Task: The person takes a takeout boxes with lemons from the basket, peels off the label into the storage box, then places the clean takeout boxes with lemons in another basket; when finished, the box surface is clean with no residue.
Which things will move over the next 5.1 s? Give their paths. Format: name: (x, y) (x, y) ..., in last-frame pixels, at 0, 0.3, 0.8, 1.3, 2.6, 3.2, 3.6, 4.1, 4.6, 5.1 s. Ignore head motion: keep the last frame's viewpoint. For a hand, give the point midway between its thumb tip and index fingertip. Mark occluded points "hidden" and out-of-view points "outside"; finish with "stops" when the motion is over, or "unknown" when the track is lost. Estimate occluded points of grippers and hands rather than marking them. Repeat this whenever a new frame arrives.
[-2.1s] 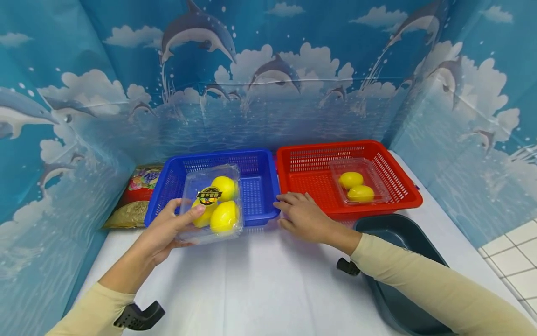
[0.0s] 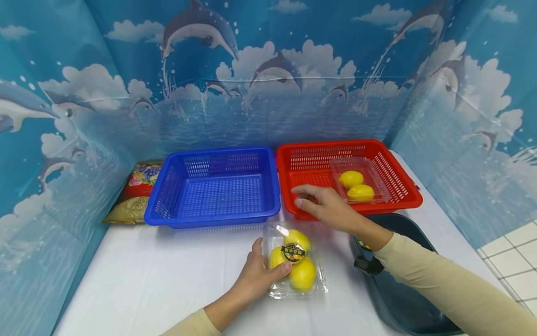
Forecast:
right hand: (302, 198) (302, 200) (302, 209) (301, 231) (298, 249) (300, 245) (300, 245) (299, 248) stops

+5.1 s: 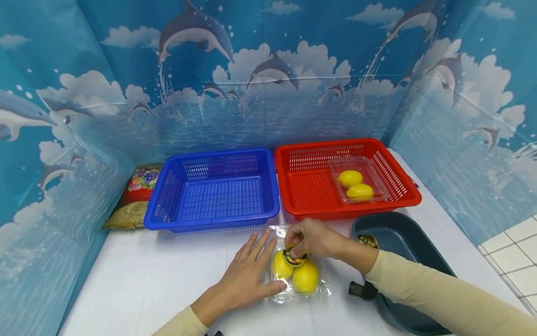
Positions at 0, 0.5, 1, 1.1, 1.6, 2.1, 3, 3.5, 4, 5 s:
round black and yellow label sticker: (294, 256) (295, 256) (296, 256) (296, 256) (297, 255) (298, 254) (299, 253) (299, 252) (300, 241) (319, 234)
right hand: (298, 252) (297, 253) (299, 250) (299, 250) (301, 247) (302, 247) (303, 245) (304, 244) (303, 237) (322, 231)

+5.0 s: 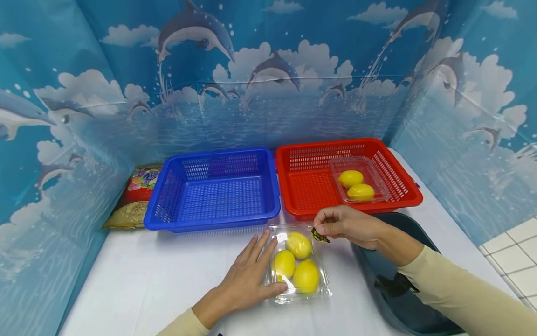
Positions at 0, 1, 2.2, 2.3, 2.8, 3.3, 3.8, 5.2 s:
round black and yellow label sticker: (321, 235) (383, 251) (381, 269) stops
right hand: (323, 232) (388, 245) (384, 264) (384, 264) (382, 258) (391, 224) (417, 161) (395, 182)

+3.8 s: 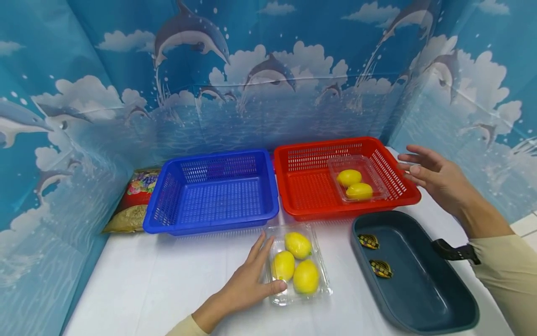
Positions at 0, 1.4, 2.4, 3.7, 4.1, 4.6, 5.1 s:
clear plastic box with three lemons: (297, 262) (297, 262) (319, 246) (320, 170) (317, 176) (318, 183) (317, 185)
left hand: (287, 257) (282, 257) (293, 237) (308, 163) (305, 164) (308, 170) (307, 171)
right hand: (413, 159) (392, 181) (393, 186) stops

